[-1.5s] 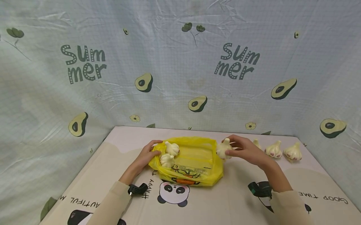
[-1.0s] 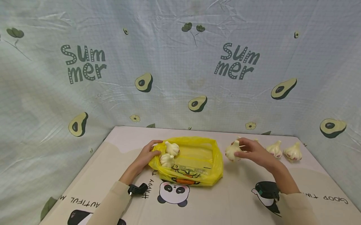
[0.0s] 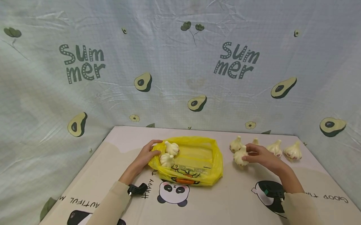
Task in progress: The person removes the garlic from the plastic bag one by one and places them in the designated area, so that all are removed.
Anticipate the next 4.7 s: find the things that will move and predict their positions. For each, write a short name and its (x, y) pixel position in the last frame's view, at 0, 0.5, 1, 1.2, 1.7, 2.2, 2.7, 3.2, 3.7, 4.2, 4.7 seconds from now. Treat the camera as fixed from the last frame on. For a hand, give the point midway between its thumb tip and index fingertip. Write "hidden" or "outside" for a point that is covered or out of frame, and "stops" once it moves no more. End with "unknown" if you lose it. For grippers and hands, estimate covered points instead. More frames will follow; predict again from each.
right hand: (240, 153) (240, 155) (239, 155) (239, 157) (238, 157) (239, 157) (239, 156) (241, 152) (242, 149) (239, 146) (229, 146)

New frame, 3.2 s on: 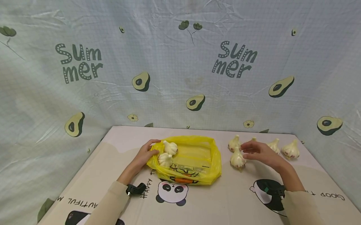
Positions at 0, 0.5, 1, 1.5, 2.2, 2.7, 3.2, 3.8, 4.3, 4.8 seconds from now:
right hand: (239, 151) (240, 148) (237, 145) (227, 145) (210, 138) (199, 136) (184, 139) (171, 143) (167, 144) (167, 147)

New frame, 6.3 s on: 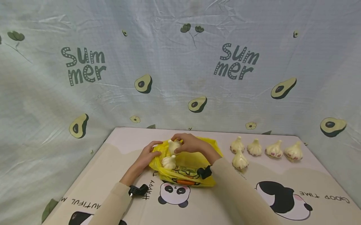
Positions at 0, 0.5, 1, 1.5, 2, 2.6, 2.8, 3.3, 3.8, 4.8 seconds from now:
white garlic bulb: (175, 147) (176, 146) (178, 147) (182, 148) (189, 149) (199, 150) (204, 152) (217, 153) (230, 150) (257, 147)
right hand: (170, 147) (171, 146) (174, 147) (178, 148) (184, 148) (196, 150) (200, 151) (213, 153) (226, 150) (253, 145)

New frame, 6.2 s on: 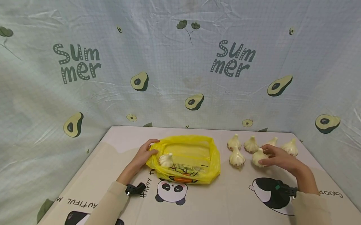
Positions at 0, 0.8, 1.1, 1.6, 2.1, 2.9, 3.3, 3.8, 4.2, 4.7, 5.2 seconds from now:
right hand: (256, 156) (254, 157) (253, 157) (254, 157) (254, 156) (257, 154) (258, 151) (257, 146) (252, 143) (247, 140) (236, 139)

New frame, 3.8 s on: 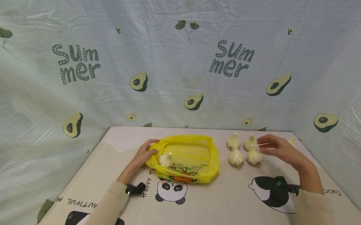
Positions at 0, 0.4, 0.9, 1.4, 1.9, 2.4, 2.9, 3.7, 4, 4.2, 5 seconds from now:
right hand: (256, 145) (251, 143) (246, 139) (235, 138) (218, 137) (204, 139) (192, 140) (178, 147) (173, 151) (171, 153) (165, 155)

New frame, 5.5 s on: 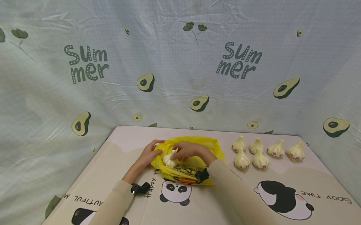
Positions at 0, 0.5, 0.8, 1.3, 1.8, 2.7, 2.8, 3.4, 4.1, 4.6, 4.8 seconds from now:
white garlic bulb: (170, 159) (171, 159) (171, 159) (173, 158) (175, 155) (182, 149) (182, 148) (190, 145) (202, 144) (212, 142) (217, 142)
right hand: (169, 157) (166, 158) (167, 158) (168, 155) (171, 153) (177, 148) (178, 147) (184, 145) (197, 142) (206, 142) (211, 143)

